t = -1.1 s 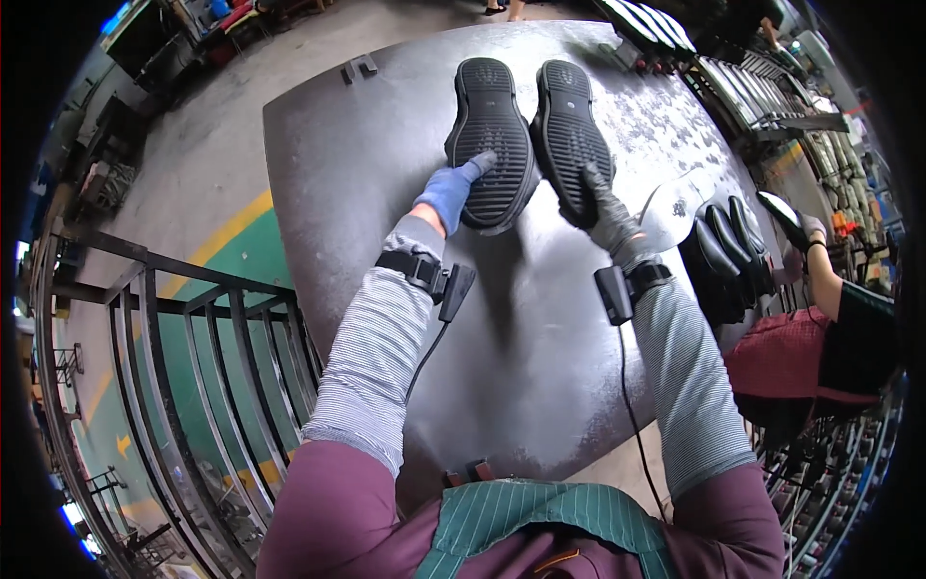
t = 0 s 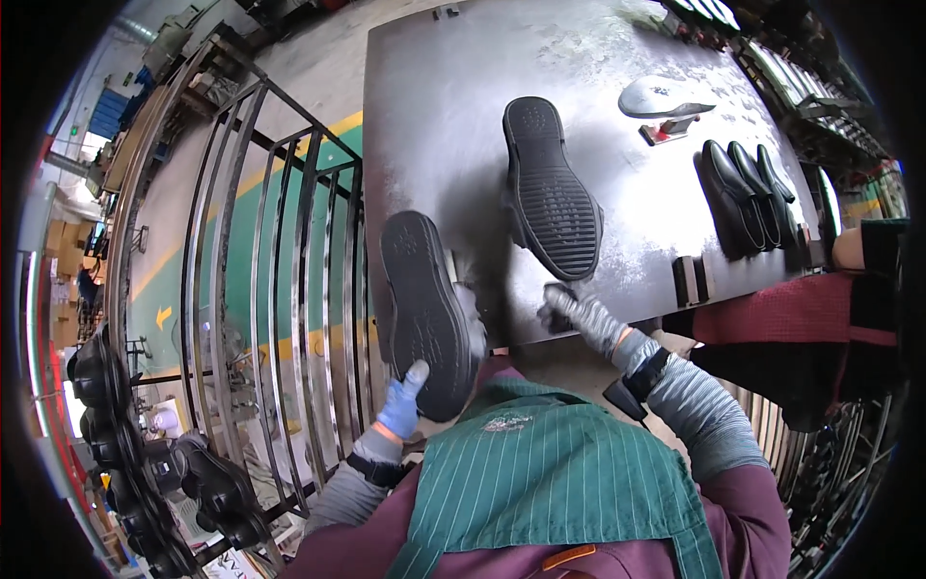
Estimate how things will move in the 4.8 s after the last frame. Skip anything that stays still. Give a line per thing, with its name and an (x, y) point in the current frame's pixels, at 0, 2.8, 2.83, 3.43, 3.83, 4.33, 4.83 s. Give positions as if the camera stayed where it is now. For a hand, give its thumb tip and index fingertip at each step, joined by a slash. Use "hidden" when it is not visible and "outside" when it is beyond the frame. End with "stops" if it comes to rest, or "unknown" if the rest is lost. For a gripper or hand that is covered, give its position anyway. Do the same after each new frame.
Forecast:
black leather loafer: (427, 311) (620, 232) stops
black leather loafer: (551, 188) (565, 284) (568, 281) (427, 286) (439, 315) (436, 326) (436, 372)
left hand: (422, 368)/(434, 358) (561, 183)/(574, 182) (554, 213)/(569, 208) (415, 186)/(416, 188) (439, 212)/(437, 212) (415, 222)/(436, 216) (429, 287)/(441, 273)
right hand: (551, 292)/(543, 297) (598, 335)/(604, 328) (605, 332)/(608, 330) (439, 349)/(434, 327) (469, 270)/(475, 241) (414, 244)/(414, 232) (416, 300)/(421, 277)

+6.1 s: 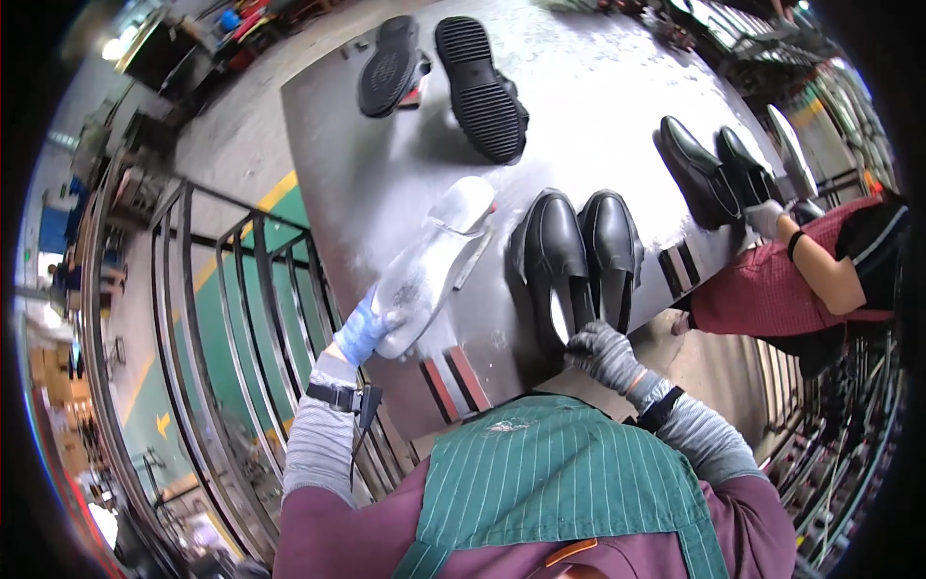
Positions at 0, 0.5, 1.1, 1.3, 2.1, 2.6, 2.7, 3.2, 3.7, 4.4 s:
black leather loafer: (611, 256) (611, 256) (319, 397) (225, 543) hidden hidden hidden (247, 554) stops
black leather loafer: (556, 268) (566, 273) (401, 357) (237, 471) hidden hidden hidden (221, 509) stops
black leather loafer: (389, 67) (389, 67) (389, 67) (389, 67) (400, 71) (409, 94) (401, 119) (416, 327) (457, 390) (453, 413)
black leather loafer: (482, 90) (482, 90) (482, 90) (482, 90) (482, 90) (482, 102) (478, 121) (524, 223) (521, 234) (521, 234)
silver metal shoe last: (431, 268) (629, 88) (629, 88) (629, 88) (629, 88) (629, 88) (629, 88) hidden hidden hidden
left hand: (409, 316)/(414, 279) (594, 255)/(587, 253) (393, 435)/(369, 414) (258, 523)/(246, 515) (382, 110)/(362, 110) (394, 112)/(405, 122) (390, 147)/(402, 153) (408, 378)/(425, 364) (437, 432)/(444, 406) (382, 351)/(390, 325)
right hand: (569, 357)/(572, 346) (617, 337)/(640, 311) (601, 300)/(586, 273) (555, 285)/(535, 261) (526, 158)/(548, 144) (507, 133)/(508, 145) (510, 151)/(512, 162) (552, 226)/(544, 234) (460, 375)/(454, 322) (388, 380)/(376, 343)

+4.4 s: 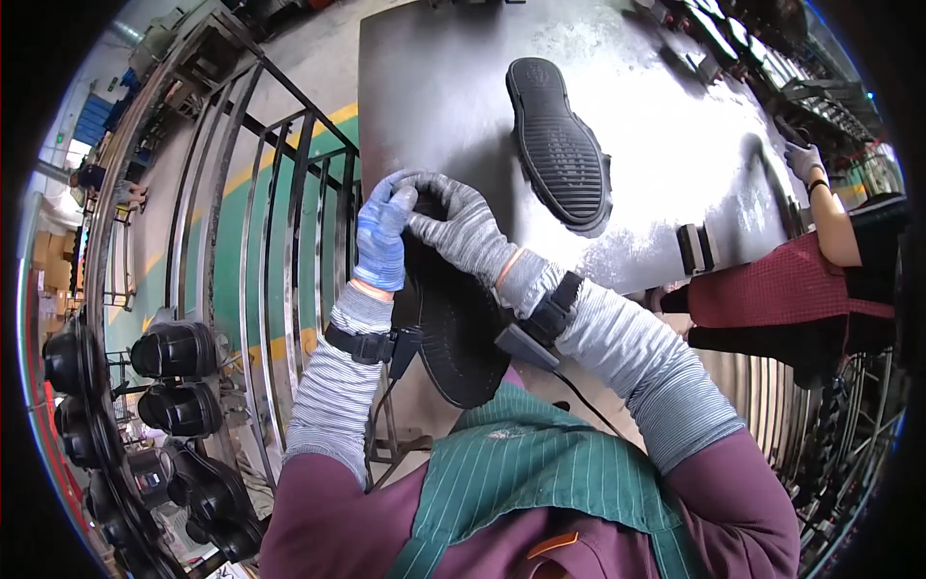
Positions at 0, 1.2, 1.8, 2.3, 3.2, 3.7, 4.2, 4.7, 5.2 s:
black leather loafer: (449, 304) (630, 250) (626, 183) stops
black leather loafer: (558, 145) (558, 145) (558, 163) (595, 242) (438, 259) (447, 291) (445, 321) (482, 403) (566, 274)
silver metal shoe last: hidden (450, 293) (446, 180) (596, 93) hidden hidden hidden hidden hidden
silver metal shoe last: hidden hidden hidden hidden hidden hidden hidden (440, 268) (441, 318)
left hand: (407, 192)/(420, 180) (466, 356)/(426, 333) (412, 214)/(424, 190) (578, 115)/(585, 118) (413, 155)/(415, 162) (446, 189)/(448, 196) (433, 196)/(457, 197) (506, 371)/(485, 310) (451, 371)/(427, 347)
right hand: (402, 224)/(403, 189) (633, 312)/(642, 300) (590, 214)/(596, 202) (630, 308)/(632, 300) (461, 329)/(451, 318) (467, 219)/(475, 216) (429, 217)/(428, 203) (495, 303)/(473, 290) (580, 309)/(608, 305)

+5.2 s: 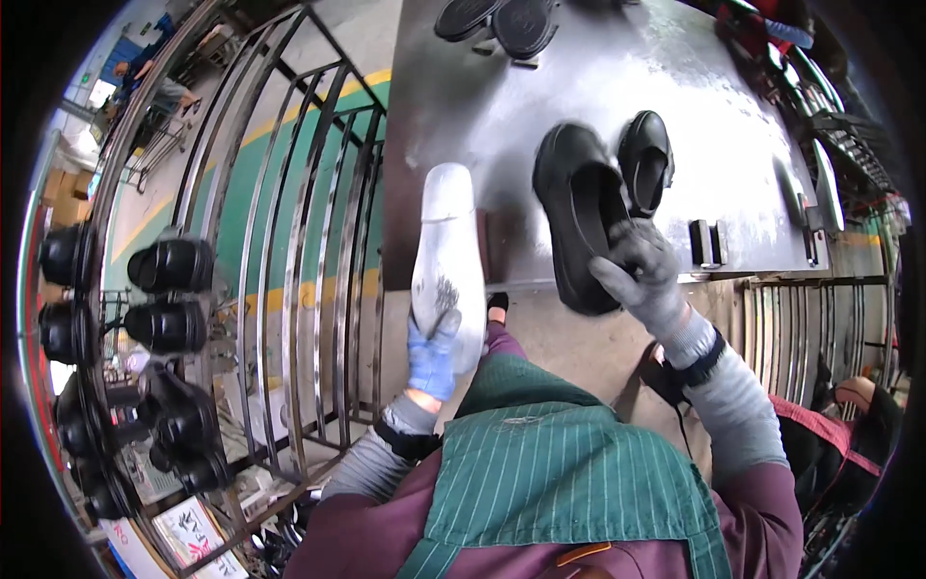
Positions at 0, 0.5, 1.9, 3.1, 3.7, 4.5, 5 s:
black leather loafer: (645, 162) (645, 162) (278, 396) hidden hidden hidden hidden
black leather loafer: (582, 217) (614, 166) (305, 356) hidden hidden hidden hidden
black leather loafer: (466, 16) (466, 16) (466, 16) (483, 28) (460, 187) (469, 263) (481, 305)
black leather loafer: (522, 25) (522, 25) (522, 25) (537, 25) (563, 116) stops
silver metal shoe last: (449, 263) (476, 139) (688, 73) (688, 73) (688, 73) hidden hidden
left hand: (450, 313)/(430, 290) (450, 160)/(454, 141) (317, 388)/(302, 387) (475, 38)/(472, 56) (448, 220)/(456, 216) (449, 145)/(473, 151) (489, 213)/(504, 188)
right hand: (590, 264)/(619, 265) (597, 254)/(612, 254) (568, 211)/(555, 186) (550, 46)/(550, 60) (586, 151)/(585, 157) (442, 170)/(444, 158) (472, 225)/(475, 209)

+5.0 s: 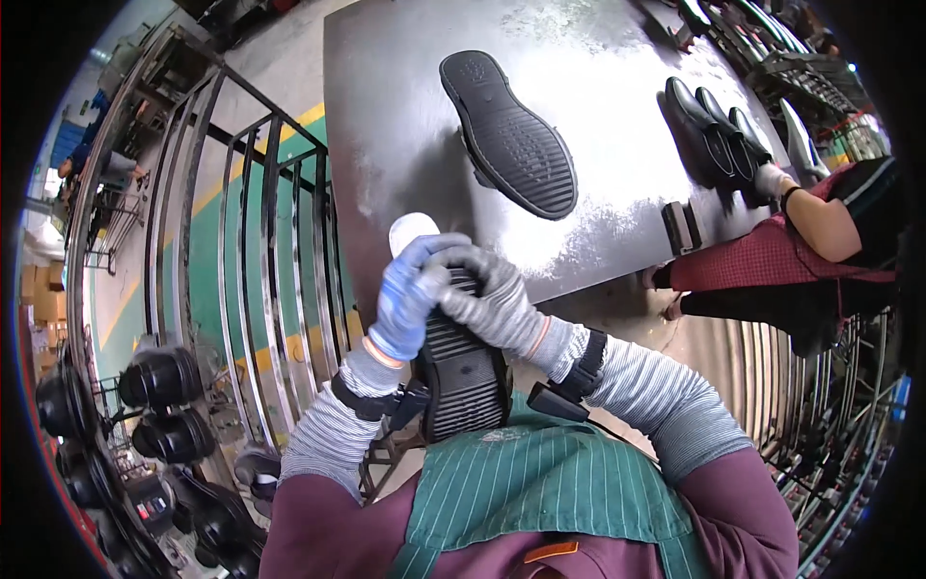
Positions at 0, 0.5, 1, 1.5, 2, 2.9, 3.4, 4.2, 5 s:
black leather loafer: (466, 355) (593, 342) (623, 185) (623, 185) (623, 185) (623, 185) (623, 185) (623, 185) (601, 204)
black leather loafer: (509, 135) (509, 135) (513, 131) (541, 206) (495, 193) (430, 300) (456, 398) (554, 167) (543, 188)
silver metal shoe last: (414, 236) (442, 327) (422, 222) (497, 94) (579, 49) (579, 49) (579, 49) hidden hidden
silver metal shoe last: hidden hidden hidden hidden hidden hidden (422, 257) (420, 264) (531, 74)
left hand: (453, 271)/(462, 235) (484, 395)/(433, 361) (426, 276)/(402, 248) (479, 108)/(475, 93) (420, 155)/(431, 152) (398, 189)/(433, 195) (457, 313)/(470, 275) (431, 316)/(408, 294) (591, 247)/(570, 205)
right hand: (438, 285)/(438, 264) (601, 377)/(619, 360) (540, 149)/(542, 141) (591, 257)/(586, 236) (574, 209)/(577, 212) (408, 220)/(406, 210) (448, 312)/(441, 296) (546, 227)/(559, 220) (593, 287)/(609, 251)

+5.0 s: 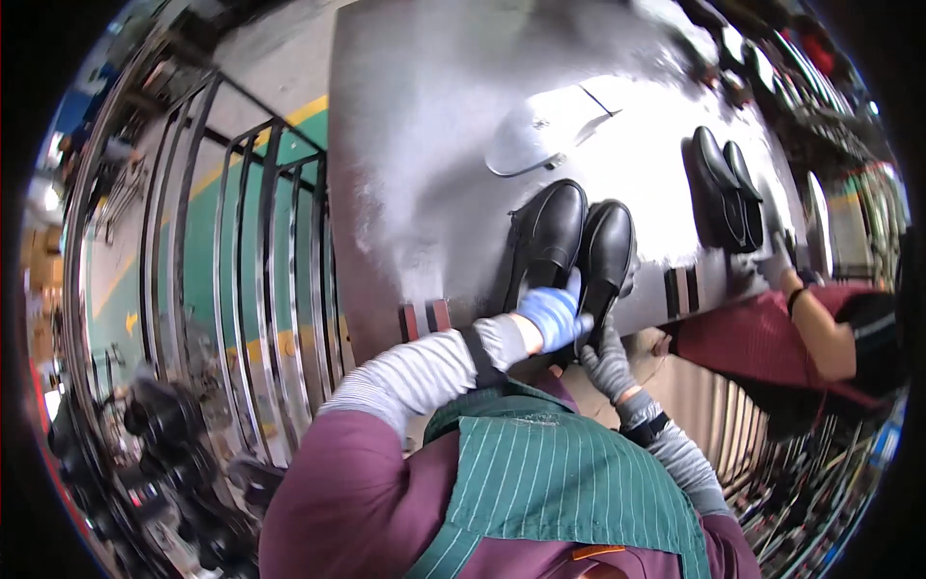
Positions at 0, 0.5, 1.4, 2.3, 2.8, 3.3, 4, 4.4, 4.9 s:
black leather loafer: (605, 268) (340, 366) hidden hidden (253, 452) stops
black leather loafer: (547, 253) (406, 344) hidden (244, 407) stops
silver metal shoe last: (553, 127) (553, 127) (553, 127) (404, 209) (397, 303) (402, 294) (393, 282) stops
metal heel piece of a shoe last: hidden hidden hidden (423, 274) (413, 370) (428, 353) (555, 393) (677, 387) (663, 277)
black leather loafer: hidden hidden hidden (689, 213) (689, 213) (689, 213) (689, 213) (629, 221) (662, 174)
left hand: (587, 320)/(572, 269) (408, 398)/(383, 379) (462, 205)/(472, 195) (400, 217)/(437, 226) (389, 320)/(430, 320) (454, 381)/(384, 316) (547, 390)/(556, 337) (658, 231)/(641, 255) (622, 289)/(596, 231)
right hand: (583, 349)/(605, 313) (590, 323)/(582, 293) (660, 92)/(674, 74) (432, 260)/(440, 241) (421, 361)/(427, 321) (421, 401)/(414, 387) (610, 388)/(581, 394) (716, 405)/(692, 399) (683, 294)/(678, 282)

